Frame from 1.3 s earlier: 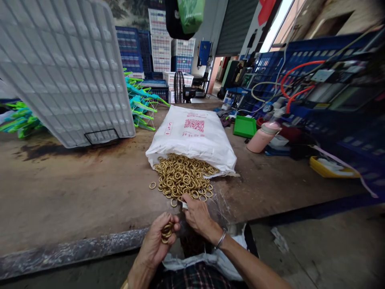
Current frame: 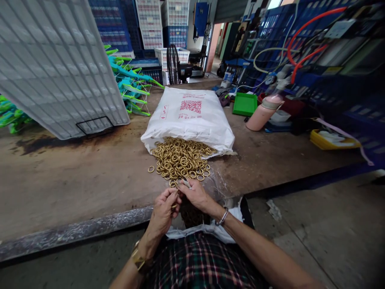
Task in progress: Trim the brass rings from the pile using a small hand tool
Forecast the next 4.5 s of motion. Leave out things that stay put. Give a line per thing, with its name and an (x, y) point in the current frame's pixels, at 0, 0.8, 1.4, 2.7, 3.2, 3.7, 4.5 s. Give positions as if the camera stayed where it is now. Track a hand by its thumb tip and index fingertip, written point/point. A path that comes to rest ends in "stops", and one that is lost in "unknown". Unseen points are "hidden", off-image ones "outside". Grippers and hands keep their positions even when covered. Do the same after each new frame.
small white-handled trimming knife: (186, 184) (183, 195) (188, 188) (192, 185) (199, 180) (201, 181) (191, 188)
handful of brass rings: (174, 206) (177, 222) (179, 232) hidden hidden hidden hidden
left hand: (179, 191)/(178, 194) (180, 196)/(179, 204) (184, 216)/(185, 221) (187, 228)/(183, 217) (193, 203)/(193, 201) (191, 188)/(194, 189) (183, 184)/(183, 189)
right hand: (178, 185)/(182, 192) (189, 196)/(184, 192) (187, 190)/(185, 186) (189, 184)/(188, 184) (193, 181)/(190, 179) (191, 181)/(191, 186) (194, 190)/(188, 188)

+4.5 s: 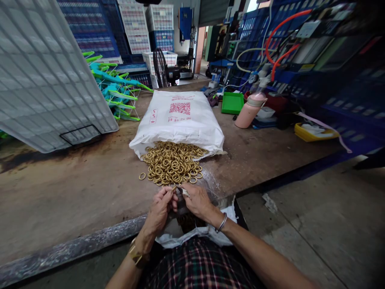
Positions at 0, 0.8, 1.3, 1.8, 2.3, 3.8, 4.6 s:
brass ring: (175, 189) (174, 191) (173, 192) (173, 192) (179, 196) hidden hidden
left hand: (174, 190)/(175, 194) (174, 191)/(175, 197) (173, 191)/(174, 197) (173, 191)/(174, 198) (177, 198)/(181, 204) (168, 194)/(168, 198) (171, 195)/(171, 201)
right hand: (187, 194)/(181, 193) (186, 197)/(181, 194) (186, 197)/(180, 192) (185, 197)/(180, 193) (185, 191)/(183, 189) (172, 186)/(174, 194) (178, 197)/(175, 200)

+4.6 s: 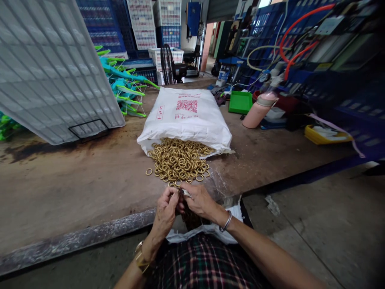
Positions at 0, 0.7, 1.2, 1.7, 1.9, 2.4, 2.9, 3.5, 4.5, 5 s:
small white-handled trimming knife: (185, 193) (183, 192) (178, 188) (176, 188) (185, 183) (187, 183) (190, 182) (183, 193) (182, 183) (188, 179)
handful of brass rings: hidden hidden (161, 204) (164, 203) (165, 203) hidden hidden hidden (170, 206) (169, 205)
brass ring: hidden hidden hidden hidden (177, 185) (177, 190) (180, 189) (178, 193) hidden hidden
left hand: (180, 191)/(179, 197) (180, 198)/(181, 205) (161, 196)/(161, 202) unknown
right hand: (186, 193)/(182, 197) (187, 194)/(183, 192) (178, 190)/(177, 186) (179, 189)/(175, 186) (178, 183)/(178, 184) (178, 186)/(180, 188) (183, 183)/(182, 189) (186, 195)/(181, 192) (187, 184)/(182, 177) (185, 180)/(181, 179)

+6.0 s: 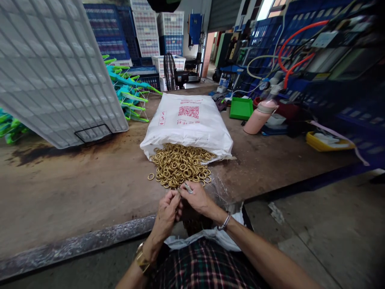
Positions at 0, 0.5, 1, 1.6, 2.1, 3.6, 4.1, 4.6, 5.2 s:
small white-handled trimming knife: (188, 189) (184, 196) (187, 190) (187, 174) (191, 176) (181, 192) (200, 178) (188, 189) (197, 179)
handful of brass rings: hidden hidden hidden (172, 213) hidden hidden (171, 211) (166, 208) (170, 203)
brass ring: (179, 193) (179, 194) (186, 199) hidden hidden hidden hidden hidden hidden
brass ring: hidden hidden hidden hidden (184, 182) (176, 191) hidden hidden hidden
left hand: (181, 192)/(180, 199) (178, 191)/(178, 197) (186, 201)/(184, 209) (177, 197)/(179, 195) (179, 188)/(178, 188) (177, 189)/(175, 195) (177, 193)/(176, 201) (170, 194)/(173, 193) (178, 189)/(178, 190)
right hand: (181, 190)/(183, 195) (187, 199)/(182, 199) (191, 196)/(186, 193) (190, 176)/(188, 173) (183, 177)/(184, 180) (185, 194)/(181, 193) (199, 181)/(195, 180) (194, 192)/(187, 184) (189, 179)/(188, 182)

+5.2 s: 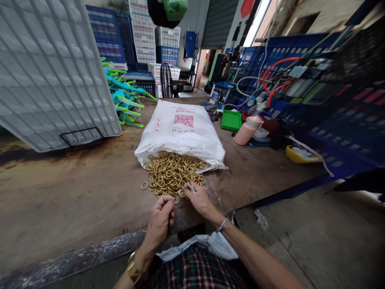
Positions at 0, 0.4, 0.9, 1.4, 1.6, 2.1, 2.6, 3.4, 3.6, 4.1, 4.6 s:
small white-handled trimming knife: (192, 189) (189, 189) (185, 194) (180, 202) (179, 202) (184, 195) (184, 186) (182, 195) (182, 195) (180, 207) (181, 201)
brass ring: (182, 194) (179, 200) (176, 200) (175, 201) (174, 201) (178, 207) hidden hidden hidden hidden hidden
brass ring: hidden hidden hidden hidden hidden hidden hidden (171, 199) (173, 200) (174, 204) (180, 210)
left hand: (174, 200)/(173, 200) (180, 205)/(182, 200) (177, 200)/(176, 205) (174, 199)/(172, 203) (174, 199)/(172, 204) (175, 208)/(174, 216) (166, 203)/(168, 203) (170, 198)/(171, 205) (172, 200)/(173, 206) (174, 202)/(174, 210) (183, 211)/(181, 221)
right hand: (185, 189)/(183, 192) (179, 195)/(179, 195) (176, 196)/(178, 201) (182, 205)/(177, 204) (183, 204)/(177, 202) (188, 199)/(184, 196) (186, 188)/(184, 183) (174, 196)/(174, 202) (174, 196)/(177, 203) (181, 208)/(176, 209) (185, 206)/(180, 204)

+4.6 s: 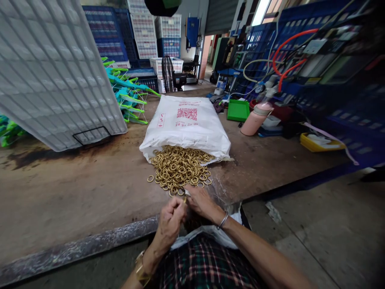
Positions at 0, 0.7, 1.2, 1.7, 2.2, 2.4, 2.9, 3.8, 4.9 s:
small white-handled trimming knife: (186, 193) (182, 180) (195, 179) (196, 188) (194, 192) (199, 191) (190, 201) (200, 179) (205, 187)
handful of brass rings: hidden (168, 215) (170, 209) (177, 212) (184, 215) hidden hidden (186, 238) hidden
brass ring: hidden hidden (187, 187) (185, 194) (187, 199) (190, 198) (188, 200) hidden hidden
left hand: (186, 201)/(185, 210) (172, 199)/(174, 198) (175, 194)/(173, 192) (183, 195)/(184, 198) (189, 199)/(188, 203) (190, 199)/(187, 204) (189, 198)/(187, 204) (190, 223)/(188, 224) (198, 212)/(195, 210)
right hand: (190, 197)/(185, 196) (187, 182)/(184, 180) (186, 180)/(188, 186) (187, 191)/(189, 196) (187, 194)/(190, 199) (193, 193)/(192, 199) (194, 204)/(188, 201) (199, 180)/(198, 177) (199, 186)/(195, 187)

